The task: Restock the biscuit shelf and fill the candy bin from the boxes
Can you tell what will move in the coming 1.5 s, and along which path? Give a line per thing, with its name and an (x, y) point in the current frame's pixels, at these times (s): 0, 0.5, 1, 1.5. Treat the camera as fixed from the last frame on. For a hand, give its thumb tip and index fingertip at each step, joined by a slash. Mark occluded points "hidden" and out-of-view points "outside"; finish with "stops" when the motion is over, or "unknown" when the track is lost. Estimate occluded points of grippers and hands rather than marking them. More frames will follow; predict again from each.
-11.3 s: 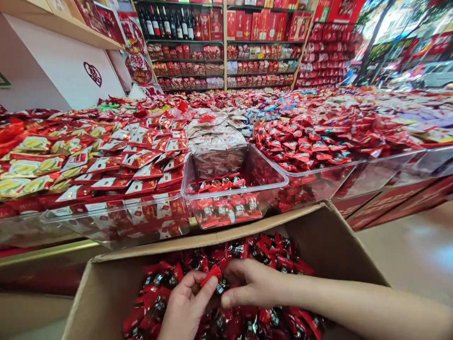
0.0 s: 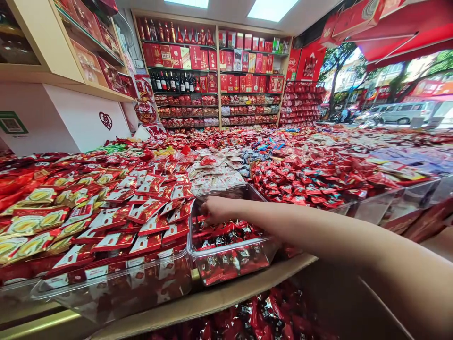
right hand: (206, 223)/(205, 216) outside outside outside

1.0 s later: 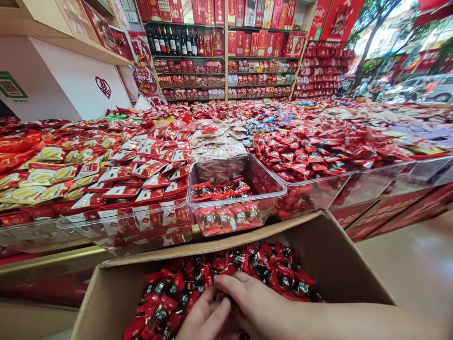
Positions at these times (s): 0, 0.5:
left hand: (227, 292)/(228, 282) (224, 291)/(217, 274)
right hand: (238, 312)/(215, 280) (224, 294)/(226, 288)

